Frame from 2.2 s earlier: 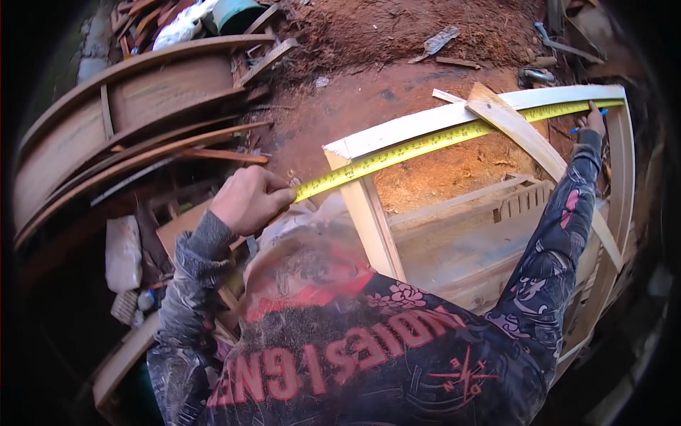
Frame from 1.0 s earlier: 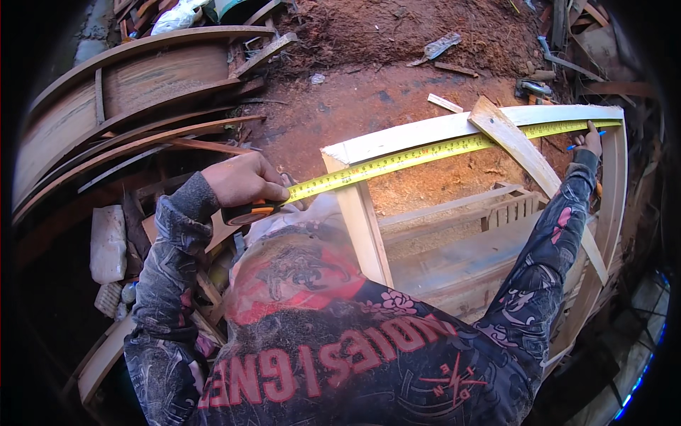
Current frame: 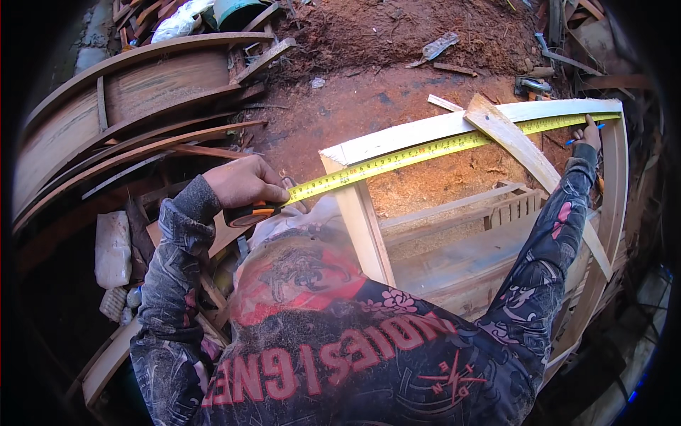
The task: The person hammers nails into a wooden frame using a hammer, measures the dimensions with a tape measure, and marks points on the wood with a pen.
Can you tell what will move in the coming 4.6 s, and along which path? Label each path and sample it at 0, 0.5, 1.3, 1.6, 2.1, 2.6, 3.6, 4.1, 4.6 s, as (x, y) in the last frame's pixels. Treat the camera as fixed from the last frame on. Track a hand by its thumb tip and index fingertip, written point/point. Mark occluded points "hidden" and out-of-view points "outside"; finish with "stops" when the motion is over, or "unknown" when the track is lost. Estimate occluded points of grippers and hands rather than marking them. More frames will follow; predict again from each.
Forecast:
orange and black tape measure with yellow blade: (252, 214) (251, 213) (251, 213) (250, 213) (251, 213) (252, 212) (139, 209) (187, 382) outside
blue ballpoint pen: (584, 135) (584, 134) (585, 133) (584, 133) (584, 133) (585, 136) (555, 123) hidden hidden
left hand: (286, 196)/(276, 203) (286, 196)/(279, 200) (285, 197)/(279, 199) (283, 197)/(278, 200) (284, 196)/(279, 199) (283, 197)/(278, 201) (146, 193)/(141, 210) (184, 347)/(189, 357) outside
right hand: (585, 112)/(584, 115) (586, 112)/(584, 114) (585, 111)/(583, 113) (586, 111)/(583, 113) (585, 112)/(583, 113) (587, 113)/(585, 116) (560, 100)/(554, 104) (545, 92)/(525, 99) (596, 184)/(595, 180)

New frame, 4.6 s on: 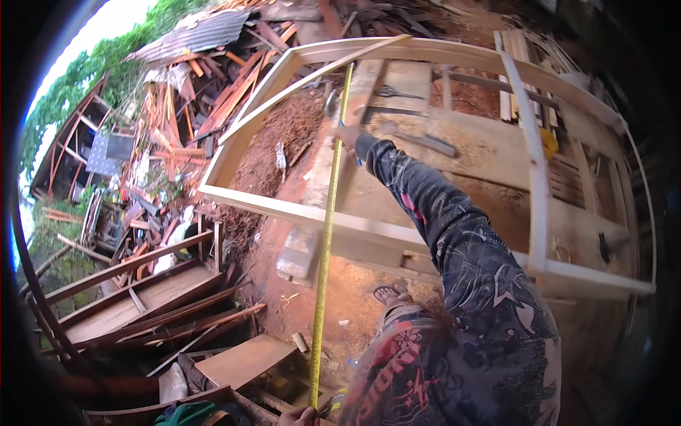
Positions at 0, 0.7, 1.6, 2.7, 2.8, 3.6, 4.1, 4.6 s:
orange and black tape measure with yellow blade: (313, 417) outside (519, 368) (533, 317) (533, 316) (526, 306) (531, 311) (535, 315)
blue ballpoint pen: hidden (549, 201) (546, 139) (523, 95) (522, 95) (556, 188) (546, 226) (563, 228)
left hand: (311, 410)/(317, 418) (428, 422)/(426, 421) (513, 356)/(505, 359) (530, 306)/(523, 315) stops
right hand: (335, 137)/(333, 137) (534, 179)/(534, 195) (537, 117)/(538, 129) (517, 99)/(522, 104) (516, 99)/(520, 104) (552, 199)/(546, 202) (543, 247)/(543, 242) (557, 242)/(549, 250)

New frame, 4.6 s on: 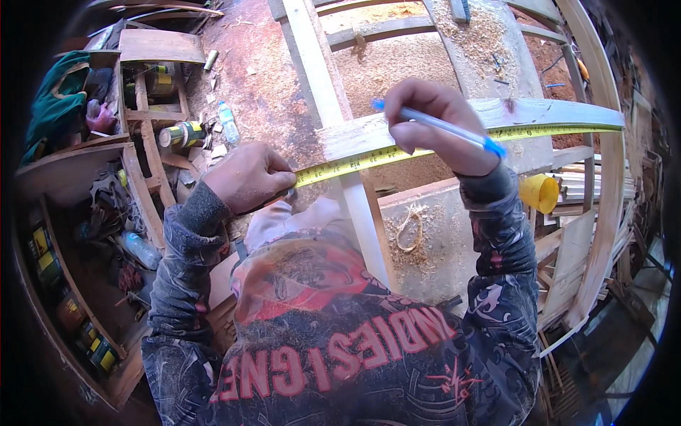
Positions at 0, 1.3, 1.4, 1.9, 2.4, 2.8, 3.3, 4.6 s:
orange and black tape measure with yellow blade: (283, 194) (282, 204) (282, 205) (282, 208) (237, 228) (229, 264) (296, 341) (361, 398)
blue ballpoint pen: (441, 127) (415, 152) (415, 152) (420, 152) (464, 286) (363, 376) (431, 422) (521, 361)
left hand: (292, 178)/(285, 176) (292, 187)/(287, 182) (293, 188)/(287, 182) (293, 192)/(283, 187) (254, 218)/(243, 219) (252, 258)/(244, 256) (317, 340)/(307, 333) (370, 396)/(364, 391)
right hand: (401, 116)/(378, 115) (365, 144)/(398, 150) (365, 144)/(398, 150) (371, 139)/(399, 151) (449, 268)/(443, 250) (359, 373)/(359, 361) (443, 422)/(443, 413) (529, 360)/(523, 352)

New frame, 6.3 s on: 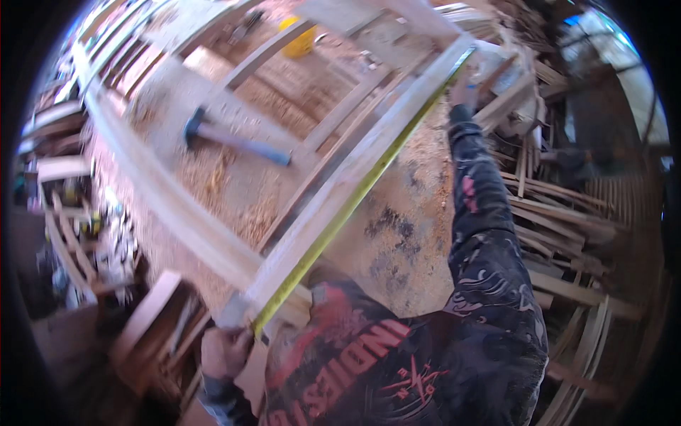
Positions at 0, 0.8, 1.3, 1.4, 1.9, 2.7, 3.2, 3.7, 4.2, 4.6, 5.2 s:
orange and black tape measure with yellow blade: (247, 343) (253, 334) (255, 330) (255, 330) (256, 329) (254, 328) (256, 326) (201, 360) (145, 418) (129, 352) (59, 209)
blue ballpoint pen: hidden (284, 274) (286, 279) (287, 279) (286, 282) (280, 257) (305, 227) (200, 239) (126, 247) (90, 250) (58, 185)
left hand: (249, 334)/(246, 338) (254, 330)/(253, 327) (254, 329)/(252, 327) (254, 329)/(252, 327) (255, 329)/(252, 327) (256, 329)/(254, 326) (257, 330)/(255, 329) (203, 359)/(204, 356) (160, 399)/(161, 395) (112, 337)/(114, 322) (44, 193)/(57, 185)
right hand: (452, 73)/(450, 81) (275, 282)/(288, 272) (277, 278)/(291, 270) (278, 278)/(292, 270) (275, 279)/(293, 271) (278, 222)/(282, 235) (319, 178)/(308, 197) (479, 130)/(458, 124) (467, 73)/(447, 73) (90, 246)/(90, 237) (54, 200)/(59, 186)

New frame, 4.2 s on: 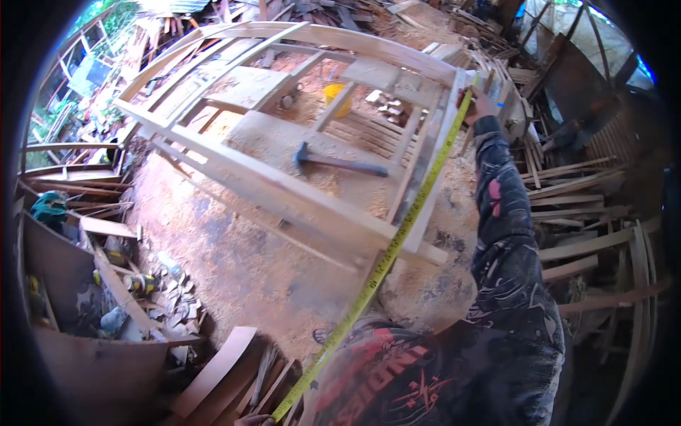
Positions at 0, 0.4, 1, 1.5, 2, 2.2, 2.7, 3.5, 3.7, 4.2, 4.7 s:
orange and black tape measure with yellow blade: (270, 421) (235, 361) (158, 207) (218, 87) (254, 89) (254, 91) (251, 89) (246, 86) stops
blue ballpoint pen: (320, 178) (259, 192) (174, 172) (219, 84) (248, 85) (256, 86) hidden hidden hidden (238, 81) (238, 81)
claw hammer with wooden handle: (338, 164) (338, 164) (338, 164) (338, 164) (338, 164) (338, 164) (338, 164) (338, 164) (338, 164) (314, 176) (349, 186)
small metal nails: hidden hidden hidden hidden (212, 68) (216, 70) (226, 76) (215, 84) (211, 88) (199, 98) (180, 107)
left hand: (270, 419)/(270, 416) (214, 343)/(215, 330) (137, 191)/(154, 189) (163, 109)/(172, 109) (194, 85)/(196, 86) (224, 82)/(227, 80) (229, 79)/(229, 79) (178, 82)/(179, 84) (185, 89)/(190, 85) (198, 118)/(202, 118) (153, 123)/(155, 126)
right hand: (474, 84)/(465, 88) (238, 208)/(232, 206) (162, 188)/(167, 180) (216, 102)/(225, 90) (256, 90)/(259, 85) (262, 91)/(265, 85) (238, 83)/(239, 81) (247, 79)/(250, 80) (212, 83)/(214, 84) (282, 127)/(288, 127) (337, 162)/(342, 158)

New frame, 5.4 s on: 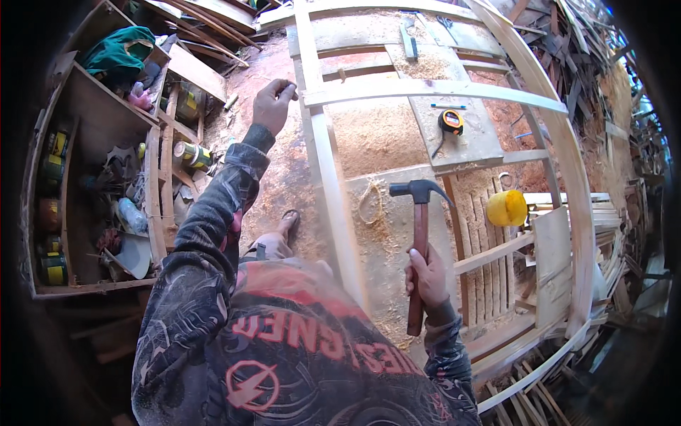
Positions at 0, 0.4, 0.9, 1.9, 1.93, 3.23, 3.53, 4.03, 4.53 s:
claw hammer with wooden handle: (419, 245) (413, 244) (413, 223) (346, 73) (339, 66) (357, 178) (364, 168) (338, 73) (349, 102)
small metal nails: (296, 94) (305, 93) (316, 91) (317, 89) (313, 90) hidden hidden hidden hidden
left hand: (291, 88)/(294, 89) (300, 89)/(303, 90) (315, 91)/(317, 89) (317, 95)/(315, 90) (316, 95)/(314, 90) (304, 91)/(309, 102) (303, 90)/(308, 101) (311, 91)/(316, 99) (311, 94)/(315, 102)
right hand: (413, 252)/(411, 253) (407, 247)/(405, 248) (407, 227)/(405, 225) (353, 110)/(367, 106) (351, 106)/(365, 102) (372, 211)/(381, 203) (372, 200)/(380, 194) (355, 110)/(370, 104) (362, 130)/(373, 128)

